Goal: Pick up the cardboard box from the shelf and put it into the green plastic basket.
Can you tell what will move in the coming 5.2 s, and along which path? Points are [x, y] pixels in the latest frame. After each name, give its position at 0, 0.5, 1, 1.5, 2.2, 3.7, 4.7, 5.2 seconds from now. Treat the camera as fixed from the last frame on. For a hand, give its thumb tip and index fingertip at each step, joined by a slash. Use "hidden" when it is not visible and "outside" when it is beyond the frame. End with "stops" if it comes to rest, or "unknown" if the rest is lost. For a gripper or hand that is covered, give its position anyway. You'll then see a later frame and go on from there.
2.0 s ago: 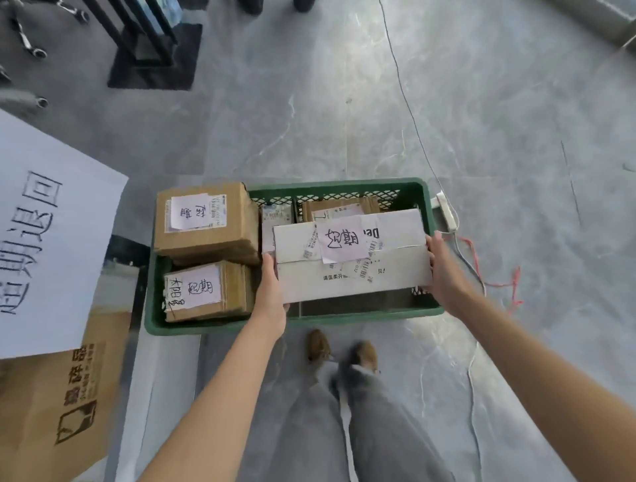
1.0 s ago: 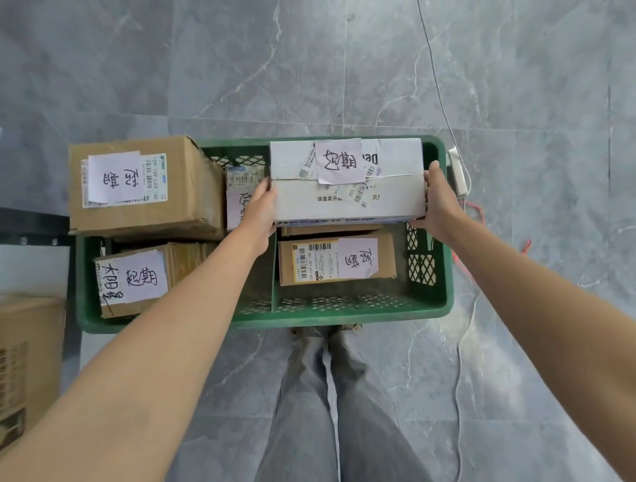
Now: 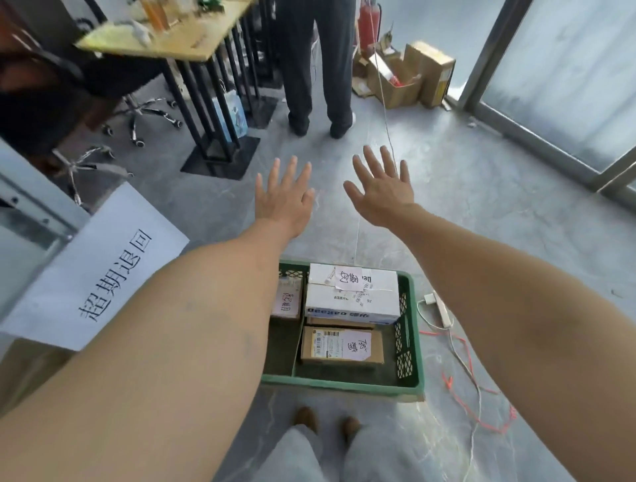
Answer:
left hand: [308, 184]/[306, 158] [141, 272]/[114, 241] outside outside outside outside outside outside
right hand: [349, 180]/[355, 153] [190, 238]/[177, 199] outside outside outside outside outside outside

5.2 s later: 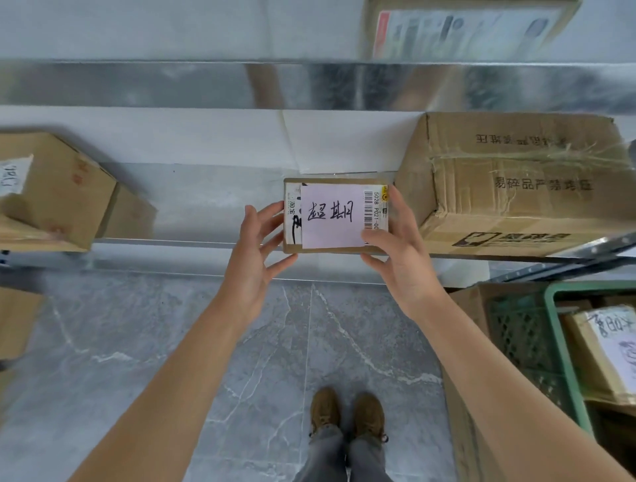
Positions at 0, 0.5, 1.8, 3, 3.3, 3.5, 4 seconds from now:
small brown cardboard box: [336, 216] [524, 332] outside outside stops
large brown cardboard box with fragile markings: [519, 185] [519, 185] [519, 185] [519, 185] [519, 185] [519, 185] [502, 188]
left hand: [251, 202]/[287, 199] [452, 275]/[458, 289] outside outside [564, 267]/[570, 229] [470, 226]/[474, 187] [460, 173]/[431, 139]
right hand: [357, 232]/[381, 181] [555, 395]/[614, 339] outside outside [630, 329]/outside [515, 264]/[538, 220] [603, 158]/outside

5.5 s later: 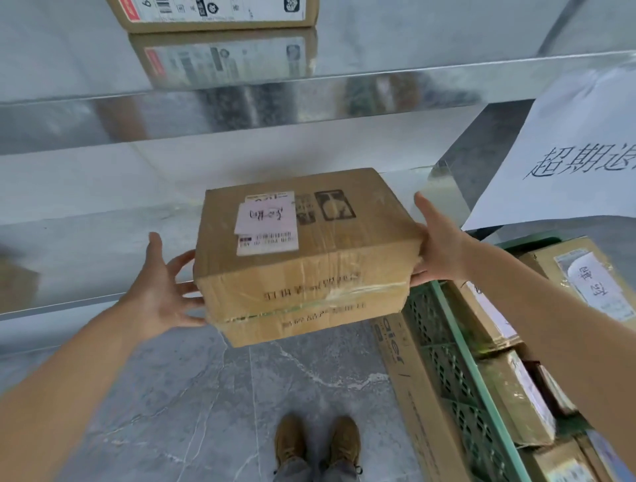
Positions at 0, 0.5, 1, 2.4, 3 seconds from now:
large brown cardboard box with fragile markings: [306, 253] [295, 235] [293, 264] outside outside
left hand: [158, 231]/[205, 249] [174, 223]/[213, 247] [192, 250]/[211, 267] outside outside
right hand: [411, 194]/[390, 229] [392, 209]/[379, 229] [405, 237]/[392, 249] outside outside

